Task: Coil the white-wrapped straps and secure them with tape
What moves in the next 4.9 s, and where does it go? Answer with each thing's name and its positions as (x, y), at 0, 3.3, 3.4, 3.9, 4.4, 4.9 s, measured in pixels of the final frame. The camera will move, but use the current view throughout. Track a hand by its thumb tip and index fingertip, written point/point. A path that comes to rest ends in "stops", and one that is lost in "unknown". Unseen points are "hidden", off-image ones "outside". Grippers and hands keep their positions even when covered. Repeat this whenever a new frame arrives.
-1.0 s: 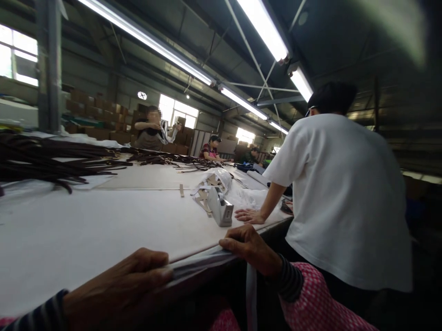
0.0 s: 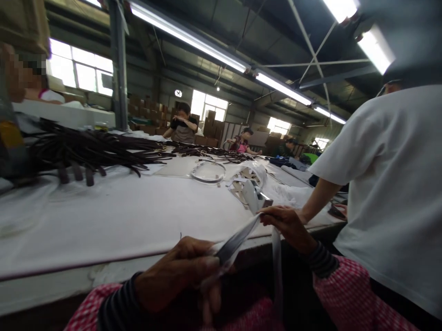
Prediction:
white-wrapped strap: (233, 246) hidden (236, 220) (255, 259) (262, 233) (240, 239)

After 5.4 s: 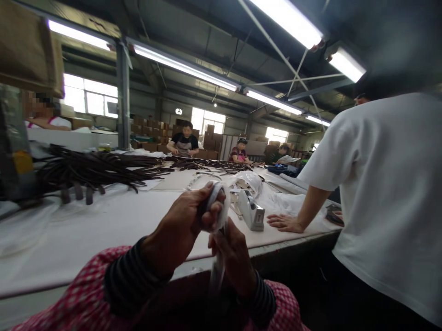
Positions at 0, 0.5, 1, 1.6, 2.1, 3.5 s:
white-wrapped strap: (218, 204) (206, 203) (204, 228) (189, 223) (188, 224) (201, 227)
left hand: (214, 185)/(223, 200) (212, 210)/(212, 214) (206, 231)/(194, 246) (185, 207)/(178, 234) (188, 201)/(187, 229) (199, 236)/(197, 235)
right hand: (220, 230)/(215, 233) (210, 245)/(206, 256) (214, 220)/(216, 226) unknown

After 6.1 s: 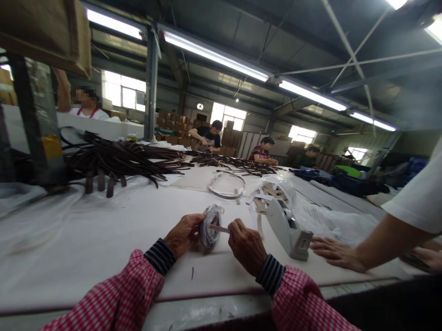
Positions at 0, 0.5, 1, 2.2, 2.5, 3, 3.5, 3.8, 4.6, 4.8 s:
white-wrapped strap: (211, 227) (210, 227) (209, 226) (217, 230) (216, 233) (221, 231) (215, 228) stops
beige and white paper strip: (221, 229) (229, 223) (222, 223) hidden hidden hidden hidden hidden hidden hidden
left hand: (211, 214)/(214, 218) (209, 214)/(212, 217) (209, 214)/(213, 217) (216, 244)/(217, 244) (218, 232)/(220, 238) (220, 234)/(223, 233) (215, 244)/(216, 241) stops
right hand: (234, 232)/(231, 236) (239, 231)/(237, 233) (234, 228)/(232, 234) (219, 245)/(219, 251) (218, 242)/(219, 245) (217, 242)/(221, 235) (217, 240)/(217, 239) (219, 238)/(217, 240) (211, 240)/(205, 233) (218, 239)/(213, 239)

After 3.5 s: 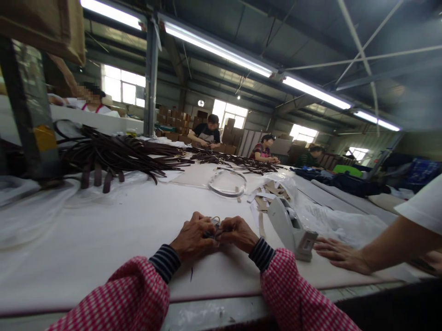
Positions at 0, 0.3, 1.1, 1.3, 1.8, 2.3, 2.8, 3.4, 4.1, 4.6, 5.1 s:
right hand: (218, 239)/(217, 238) (219, 237)/(218, 238) (211, 238)/(204, 231) (218, 238)/(213, 238) (224, 255)/(214, 242) (229, 254)/(214, 243) (225, 249)/(216, 247) (219, 245)/(218, 243) (307, 218)/(310, 222) (308, 226)/(312, 230) unknown

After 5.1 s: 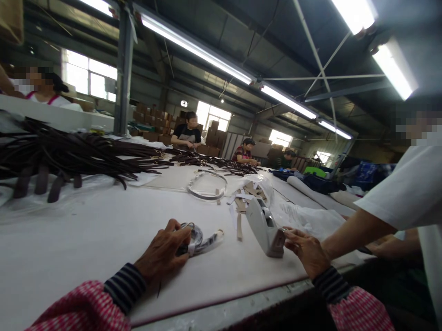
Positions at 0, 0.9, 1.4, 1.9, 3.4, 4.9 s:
white-wrapped strap: (194, 238) (195, 239) (194, 239) (194, 239) (194, 229) (196, 230)
beige and white paper strip: (191, 249) (192, 250) (191, 248) (192, 248) (195, 234) (196, 235)
piece of clear tape: hidden (285, 233) (283, 233) (251, 262) (197, 236) hidden
left hand: (184, 253)/(187, 246) (184, 253)/(187, 246) (184, 252)/(188, 244) (186, 253)/(188, 245) (194, 238)/(190, 236) (192, 242)/(191, 237)

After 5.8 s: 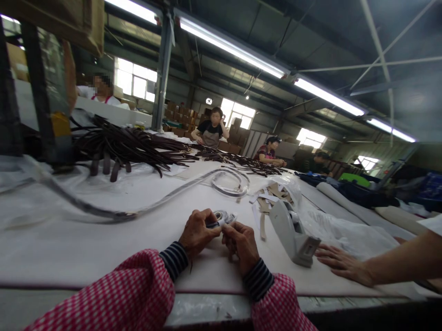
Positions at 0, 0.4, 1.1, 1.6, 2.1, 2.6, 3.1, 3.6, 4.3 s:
white-wrapped strap: (222, 220) (221, 216) (218, 217) (216, 219) (215, 213) (221, 214) (213, 226) (213, 228) (210, 226)
beige and white paper strip: (222, 223) (220, 219) (219, 221) (219, 221) (217, 217) (219, 216) (216, 223) (213, 226) hidden
left hand: (220, 228)/(216, 227) (220, 221)/(215, 222) (217, 224)/(214, 221) (215, 229)/(214, 224) (215, 224)/(213, 220) (219, 221)/(214, 223) (217, 217)/(212, 221) (215, 215)/(214, 220) (213, 230)/(210, 228)
right hand: (224, 224)/(226, 235) (225, 219)/(226, 229) (224, 220)/(224, 230) (220, 223)/(223, 234) (218, 219)/(219, 230) (222, 216)/(223, 231) (222, 217)/(221, 231) (219, 219)/(220, 232) (216, 231)/(212, 227)

